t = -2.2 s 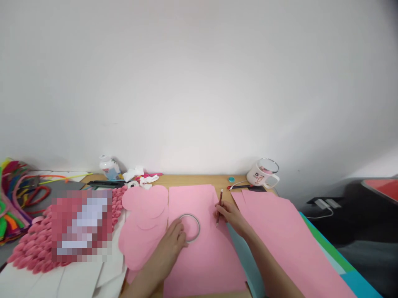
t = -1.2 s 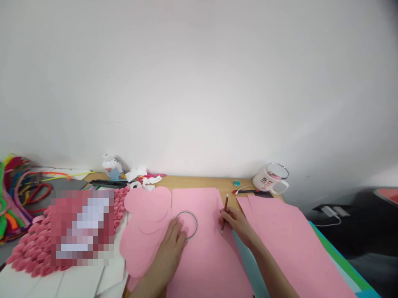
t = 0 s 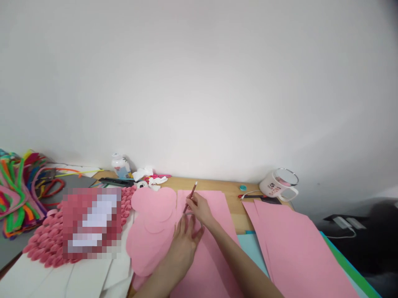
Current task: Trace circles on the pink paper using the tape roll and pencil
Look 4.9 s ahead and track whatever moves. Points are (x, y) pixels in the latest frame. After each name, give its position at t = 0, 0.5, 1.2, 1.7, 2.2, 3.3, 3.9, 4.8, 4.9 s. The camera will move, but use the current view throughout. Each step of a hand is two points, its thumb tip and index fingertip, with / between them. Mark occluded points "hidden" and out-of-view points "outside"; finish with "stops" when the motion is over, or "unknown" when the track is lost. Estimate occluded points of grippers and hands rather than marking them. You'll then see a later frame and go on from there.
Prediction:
dark red pencil: (190, 197) (212, 205) (216, 210) (221, 229) (216, 265) (199, 276) (199, 200) (167, 218) (167, 218)
left hand: (190, 241)/(203, 228) (192, 236)/(205, 228) (190, 232)/(201, 228) (191, 234)/(202, 230) (192, 232)/(198, 234) (193, 233)/(198, 232) (193, 233)/(200, 228) (190, 238)/(197, 225) (189, 240)/(198, 226)
right hand: (188, 200)/(188, 201) (207, 204)/(208, 207) (209, 209)/(211, 212) (213, 224)/(211, 230) (210, 255)/(207, 250) (197, 269)/(187, 269) (196, 206)/(196, 201) (172, 229)/(168, 227) (173, 229)/(168, 228)

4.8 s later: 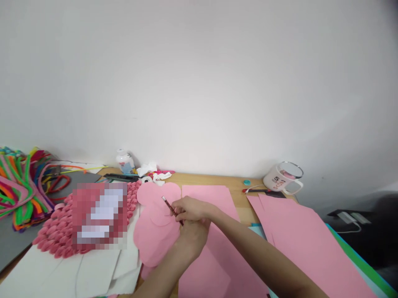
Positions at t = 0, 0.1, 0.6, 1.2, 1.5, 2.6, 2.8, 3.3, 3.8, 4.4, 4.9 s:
thin tape roll: hidden hidden hidden (198, 219) (197, 220) (201, 243) (201, 241) stops
dark red pencil: (172, 210) (172, 210) (177, 199) (206, 188) (214, 189) (215, 183) (215, 182) (214, 183) (204, 198) (202, 203) (227, 219)
pink paper sheet: (214, 236) (214, 236) (214, 236) (214, 236) (214, 234) (214, 223) stops
left hand: (195, 230)/(202, 219) (194, 232)/(202, 219) (197, 227)/(205, 217) (193, 228)/(207, 217) (193, 226)/(199, 228) (198, 260)/(198, 263) (200, 259)/(198, 262) (199, 250)/(214, 239) (202, 252)/(215, 238) (206, 251)/(215, 237) (207, 248)/(214, 238)
right hand: (178, 220)/(174, 219) (179, 220)/(174, 219) (180, 206)/(176, 204) (203, 194)/(203, 190) (210, 190)/(210, 190) (211, 183)/(211, 183) (211, 183)/(211, 182) (211, 183)/(211, 183) (201, 200)/(201, 198) (199, 208)/(200, 206) (221, 221)/(224, 220)

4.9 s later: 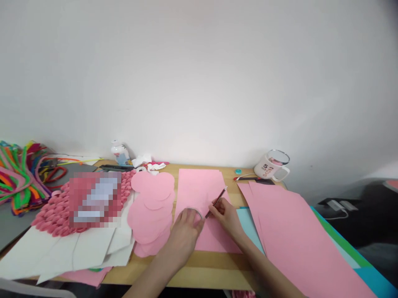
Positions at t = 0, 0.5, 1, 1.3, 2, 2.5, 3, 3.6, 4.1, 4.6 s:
dark red pencil: (215, 203) (224, 210) (227, 225) (222, 238) (225, 250) (195, 272) (222, 252) (169, 201) (165, 208) (168, 202)
right hand: (210, 204)/(213, 205) (215, 210)/(218, 210) (216, 225)/(218, 224) (211, 238)/(211, 236) (215, 249)/(212, 251) (194, 262)/(177, 254) (213, 247)/(208, 243) (169, 208)/(169, 207) (167, 221)/(165, 217) (170, 213)/(168, 211)

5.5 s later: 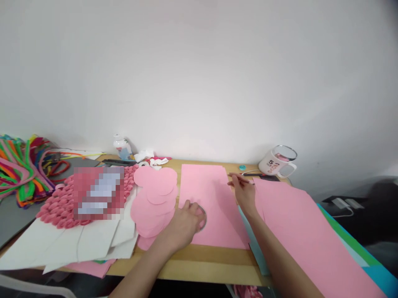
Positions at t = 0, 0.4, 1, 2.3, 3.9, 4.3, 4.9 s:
thin tape roll: (194, 218) (194, 218) (194, 219) (193, 219) (189, 205) (189, 204) (183, 202)
dark red pencil: (241, 183) (229, 188) (235, 179) (223, 173) (347, 238) (230, 243) (229, 223)
left hand: (199, 224)/(202, 223) (198, 224)/(202, 224) (195, 227)/(201, 224) (192, 229)/(201, 224) (189, 219)/(189, 219) (187, 218)/(188, 217) (180, 211)/(181, 215)
right hand: (232, 177)/(228, 177) (232, 192)/(225, 186) (232, 184)/(227, 179) (222, 175)/(220, 176) (325, 234)/(325, 234) (231, 242)/(224, 249) (227, 228)/(224, 231)

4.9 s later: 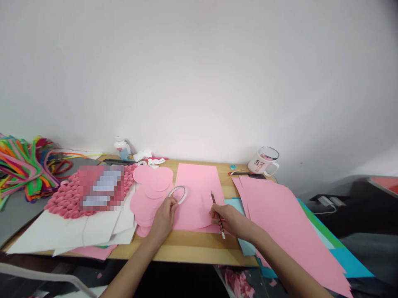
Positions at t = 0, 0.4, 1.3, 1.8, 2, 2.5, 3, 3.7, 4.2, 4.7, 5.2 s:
thin tape roll: (177, 196) (179, 197) (186, 175) (185, 175) (185, 175) (185, 175) (185, 177) (186, 174) stops
dark red pencil: (218, 214) (212, 206) (213, 176) (204, 167) (202, 169) (203, 168) (203, 167) (202, 163) (198, 161) (199, 161) (207, 171)
pink paper sheet: (199, 195) (199, 195) (197, 208) stops
left hand: (175, 204)/(176, 208) (179, 208)/(180, 209) (183, 183)/(188, 182) (181, 185)/(188, 181) (181, 185)/(189, 179) (184, 189)/(192, 177) (185, 184)/(190, 179) (185, 178)/(193, 175) stops
right hand: (216, 218)/(213, 221) (209, 220)/(205, 208) (209, 171)/(202, 176) (198, 164)/(196, 165) (196, 165)/(194, 166) (197, 164)/(195, 165) (197, 164)/(196, 165) (197, 161)/(197, 165) (195, 159)/(196, 162) (195, 160)/(196, 163) (203, 170)/(204, 172)

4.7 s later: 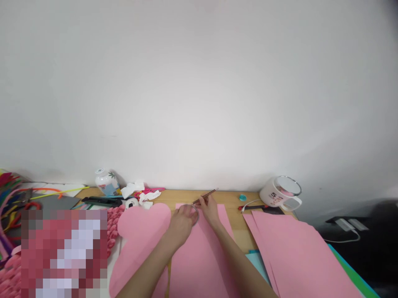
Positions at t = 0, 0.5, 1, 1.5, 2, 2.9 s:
dark red pencil: (205, 196) (216, 212) (221, 225) (216, 229) (203, 247) (209, 249)
left hand: (187, 222)/(196, 217) (187, 220)/(197, 217) (189, 219)/(196, 214) (190, 218)/(196, 215) stops
right hand: (199, 196)/(201, 197) (211, 210)/(211, 211) (213, 219)/(210, 219) (209, 223)/(205, 224) (198, 240)/(193, 239) (204, 244)/(199, 242)

